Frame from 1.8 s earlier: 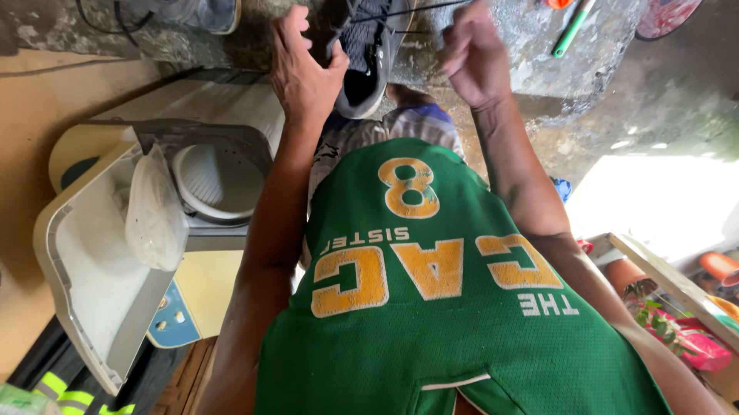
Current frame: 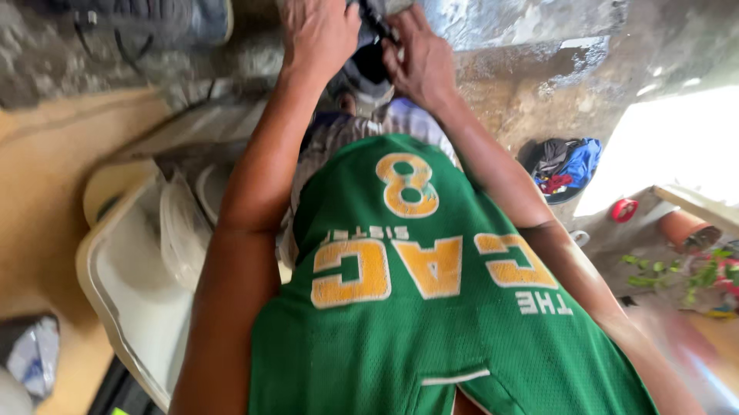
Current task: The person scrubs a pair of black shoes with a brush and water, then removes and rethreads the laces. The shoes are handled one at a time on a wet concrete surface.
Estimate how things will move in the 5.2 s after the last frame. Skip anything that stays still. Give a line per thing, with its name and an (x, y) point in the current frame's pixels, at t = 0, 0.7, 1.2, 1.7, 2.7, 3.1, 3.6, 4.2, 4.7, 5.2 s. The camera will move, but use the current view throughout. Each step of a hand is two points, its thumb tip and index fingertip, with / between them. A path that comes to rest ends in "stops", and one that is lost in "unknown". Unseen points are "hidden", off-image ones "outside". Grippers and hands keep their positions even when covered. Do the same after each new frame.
black sneaker: (369, 55) (406, 34) (359, 28) (324, 53) (298, 52) (297, 38) stops
black shoelace: (372, 18) (310, 9) (300, 33) (288, 30) (273, 38) (200, 4) outside (232, 1) outside (248, 4)
left hand: (357, 8)/outside (184, 12)/(228, 21) (276, 19)/outside (261, 31)/(260, 32) (241, 29)/(232, 27) (293, 55)/(281, 48) (272, 51)/(281, 44) outside (284, 61)/(275, 53) (367, 160)/(389, 163)
right hand: (385, 42)/(388, 20) (444, 21)/(444, 2) (405, 36)/(400, 16) (367, 62)/(364, 42) (342, 71)/(327, 41) (340, 70)/(328, 39) (345, 59)/(340, 35) (350, 66)/(345, 39) stops

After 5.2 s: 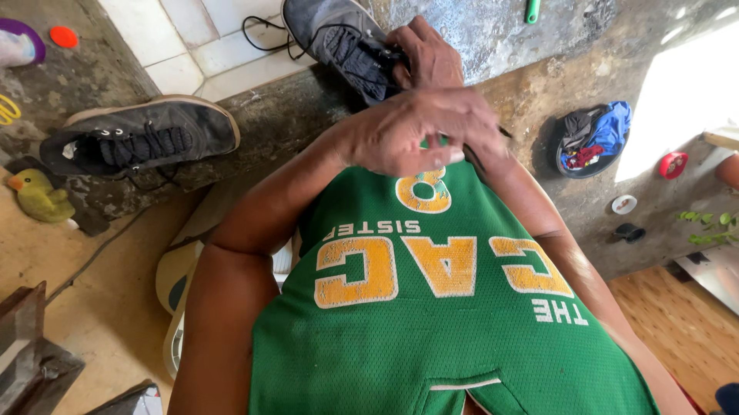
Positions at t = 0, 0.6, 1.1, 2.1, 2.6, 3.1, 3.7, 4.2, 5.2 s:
black sneaker: (349, 48) (354, 54) (354, 54) (395, 57) (389, 49) (384, 59) (369, 45) stops
black shoelace: (323, 30) (311, 13) (297, 16) (383, 78) (270, 27) (274, 31) (317, 37) (271, 29) (273, 26)
left hand: (461, 152)/(488, 150) (329, 47)/(327, 41) (346, 56)/(333, 58) (366, 59)/(366, 41) (343, 33)/(354, 11) (360, 96)/(355, 82) (282, 12)/(274, 20) (335, 53)/(325, 63) (344, 65)/(341, 58)
right hand: (404, 65)/(395, 42) (397, 67)/(393, 42) (395, 62)/(392, 47) (426, 60)/(445, 29) (399, 104)/(414, 68) (414, 105)/(405, 73) (398, 99)/(394, 59) (393, 101)/(393, 65) (400, 101)/(395, 67)

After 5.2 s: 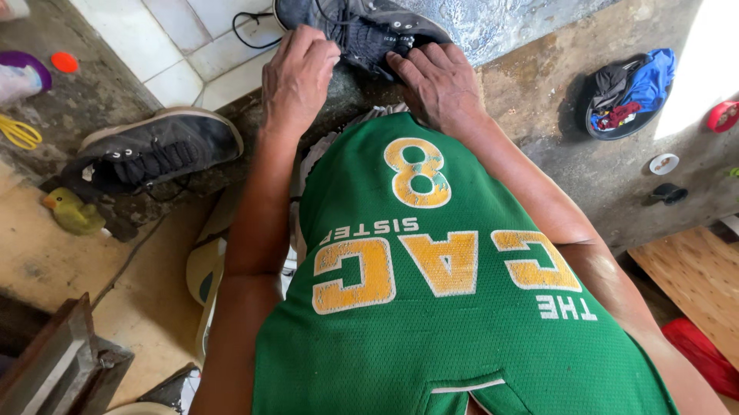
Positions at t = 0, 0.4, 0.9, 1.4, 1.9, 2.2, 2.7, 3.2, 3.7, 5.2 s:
black sneaker: (365, 30) (365, 32) (351, 20) (353, 33) (354, 37) (353, 37) (356, 43) (356, 43) (357, 44) (362, 49)
black shoelace: (259, 28) (261, 32) (261, 30) (263, 43) (265, 44) (266, 45) (269, 48) (269, 47) (269, 48) (321, 57)
left hand: (336, 58)/(331, 52) (336, 55)/(334, 44) (329, 54)/(330, 45) (335, 65)/(338, 60) (335, 67)/(339, 64) (351, 61)/(339, 62) (342, 64)/(339, 73) (348, 70)/(340, 74) (350, 64)/(339, 69) (333, 61)/(324, 54)
right hand: (400, 88)/(390, 53) (400, 87)/(385, 52) (360, 49)/(364, 37) (363, 55)/(365, 52) (367, 68)/(367, 61) (374, 62)/(372, 52) (371, 67)/(367, 62) (379, 79)/(380, 70) (375, 79)/(377, 69) (374, 70)/(378, 63)

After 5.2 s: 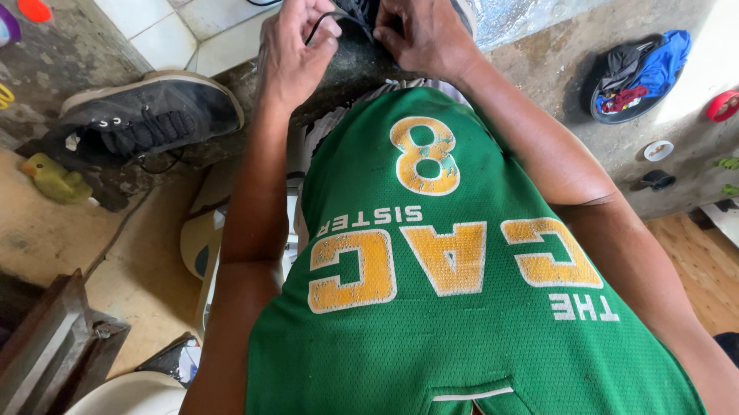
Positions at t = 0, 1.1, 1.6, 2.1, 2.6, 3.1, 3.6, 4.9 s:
black sneaker: (369, 12) (390, 25) (373, 10) outside outside outside outside outside
black shoelace: (323, 18) (253, 3) outside outside (287, 17) (267, 13) (273, 87) (287, 81)
left hand: (337, 24)/(327, 14) (351, 3)/outside outside outside (237, 72)/(187, 43) (259, 121)/(248, 126) outside (371, 7)/outside
right hand: (381, 36)/(386, 28) (405, 12)/outside unknown

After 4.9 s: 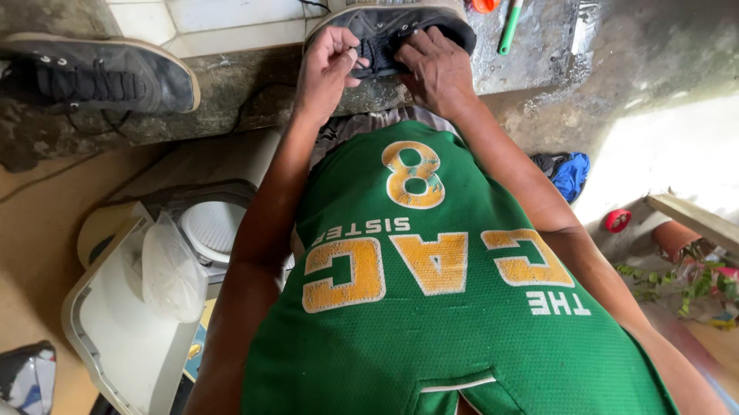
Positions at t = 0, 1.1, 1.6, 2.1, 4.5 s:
black sneaker: (389, 37) (365, 60) hidden hidden (392, 90)
black shoelace: (263, 95) (352, 83) (352, 97) hidden hidden
left hand: (352, 56)/(355, 46) (327, 60)/(321, 45) (284, 49)/(286, 53) (346, 64)/(338, 60) (369, 45)/(358, 55)

